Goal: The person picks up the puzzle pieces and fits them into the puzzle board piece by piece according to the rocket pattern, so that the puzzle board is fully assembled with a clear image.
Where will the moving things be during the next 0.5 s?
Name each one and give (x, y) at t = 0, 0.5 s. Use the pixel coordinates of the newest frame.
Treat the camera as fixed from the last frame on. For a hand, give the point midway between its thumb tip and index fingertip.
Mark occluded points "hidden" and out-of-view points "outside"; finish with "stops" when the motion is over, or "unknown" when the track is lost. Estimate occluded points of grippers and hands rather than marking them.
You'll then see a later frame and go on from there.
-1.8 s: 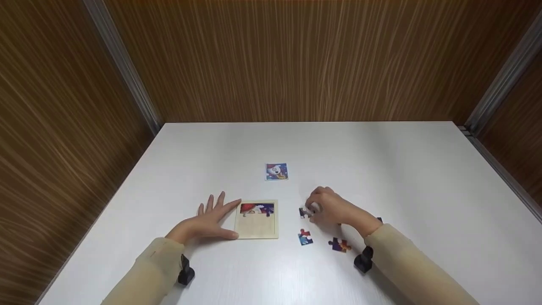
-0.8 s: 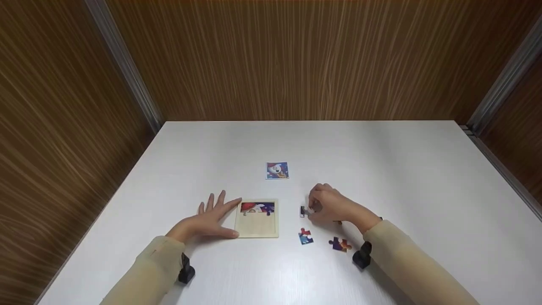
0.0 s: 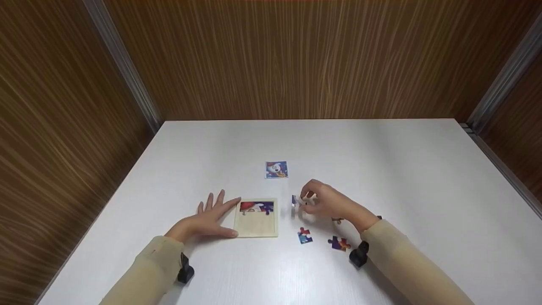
right hand: (306, 201) (295, 199)

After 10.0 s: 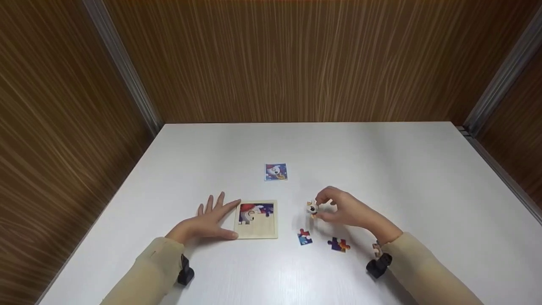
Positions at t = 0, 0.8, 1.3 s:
white and orange puzzle piece with black spot: (313, 209) (288, 210) (271, 211)
right hand: (322, 208) (297, 208) (282, 209)

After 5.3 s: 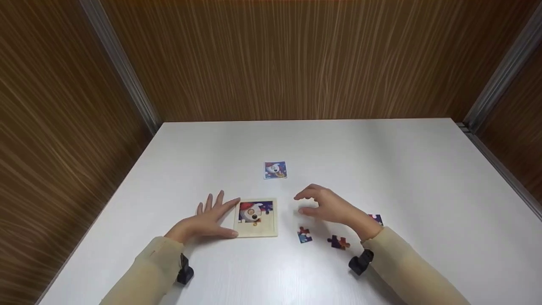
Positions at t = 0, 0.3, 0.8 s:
right hand: (301, 203) (314, 201) (342, 200)

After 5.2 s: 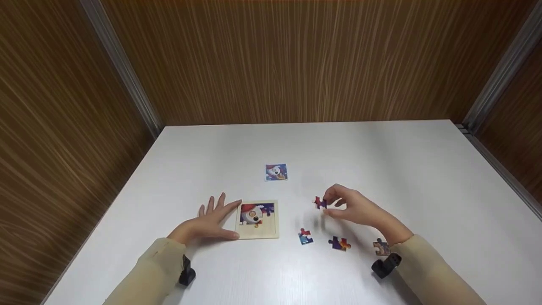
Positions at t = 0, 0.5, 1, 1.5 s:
red and purple puzzle piece with white tab: (320, 202) (298, 202) (279, 207) (271, 212)
right hand: (328, 204) (305, 203) (288, 207) (281, 214)

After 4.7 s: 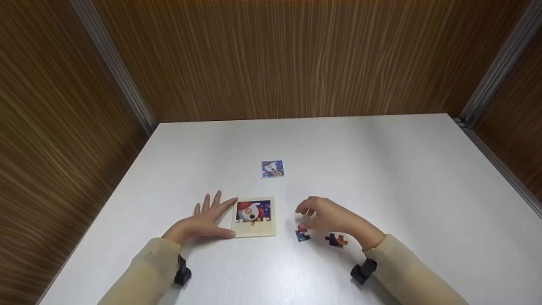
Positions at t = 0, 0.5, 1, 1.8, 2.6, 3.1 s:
light blue and red puzzle piece: (302, 234) (302, 234) (302, 234) (298, 232) (272, 229) (253, 226)
right hand: (302, 218) (311, 229) (311, 234) (308, 233) (280, 230) (261, 226)

